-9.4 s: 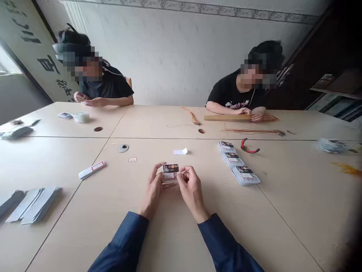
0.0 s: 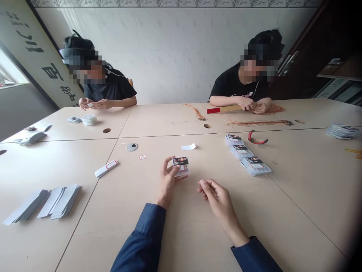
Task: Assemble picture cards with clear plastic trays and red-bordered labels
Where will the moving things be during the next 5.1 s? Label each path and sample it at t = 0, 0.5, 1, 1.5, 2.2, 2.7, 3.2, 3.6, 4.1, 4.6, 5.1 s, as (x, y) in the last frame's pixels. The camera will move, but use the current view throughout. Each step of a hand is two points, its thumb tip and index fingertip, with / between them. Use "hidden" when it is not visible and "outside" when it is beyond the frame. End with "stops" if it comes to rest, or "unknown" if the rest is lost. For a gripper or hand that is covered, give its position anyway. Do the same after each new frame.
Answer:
clear plastic tray with picture card: (181, 167) (180, 169) (178, 168) (182, 169) (184, 168) (187, 173) (185, 169) (185, 169) (182, 166) (189, 167) (189, 167)
left hand: (179, 164)/(174, 157) (174, 164)/(174, 159) (179, 168)/(172, 158) (184, 171)/(176, 159) (180, 165)/(179, 159) (183, 167)/(185, 162) (179, 168)/(180, 159) (181, 168)/(181, 159) (178, 167)/(177, 157) (181, 164)/(187, 160) (182, 164)/(187, 159)
right hand: (201, 181)/(198, 187) (196, 186)/(196, 193) (197, 185)/(194, 185) (198, 182)/(195, 185) (194, 166)/(191, 158) (193, 164)/(191, 165) (193, 165)/(190, 161) (193, 166)/(190, 162) (193, 169)/(192, 166) (186, 171)/(188, 176) (187, 170)/(187, 173)

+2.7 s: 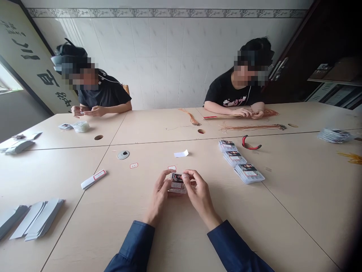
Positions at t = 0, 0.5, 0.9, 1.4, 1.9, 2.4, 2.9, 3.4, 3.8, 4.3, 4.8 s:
clear plastic tray with picture card: (178, 184) (176, 179) (176, 179) (173, 176) (179, 177) (179, 177) (179, 176) (177, 175) stops
left hand: (172, 177)/(176, 171) (169, 179)/(171, 168) (171, 178)/(172, 168) (168, 177)/(167, 166) (170, 175)/(177, 169) (170, 176)/(178, 169) (173, 177)/(176, 169) (181, 182)/(173, 168) (180, 181)/(172, 169) (179, 180)/(173, 169) (177, 178)/(172, 168)
right hand: (184, 174)/(183, 174) (184, 175)/(182, 170) (183, 176)/(182, 170) (184, 180)/(183, 175) (176, 182)/(179, 186) (178, 180)/(178, 184) (180, 180)/(180, 182) (181, 180)/(182, 182) (180, 181)/(181, 183) (181, 180)/(181, 183) (183, 179)/(183, 182)

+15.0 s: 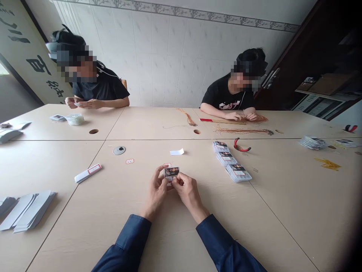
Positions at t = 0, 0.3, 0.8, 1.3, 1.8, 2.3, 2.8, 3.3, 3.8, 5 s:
right hand: (174, 179)/(180, 186) (175, 179)/(181, 186) (174, 179)/(180, 186) (174, 180)/(180, 187) (175, 178)/(179, 187) (175, 179)/(179, 187) (176, 179)/(181, 188) (175, 177)/(175, 176) (175, 177)/(174, 177) (179, 177)/(180, 180)

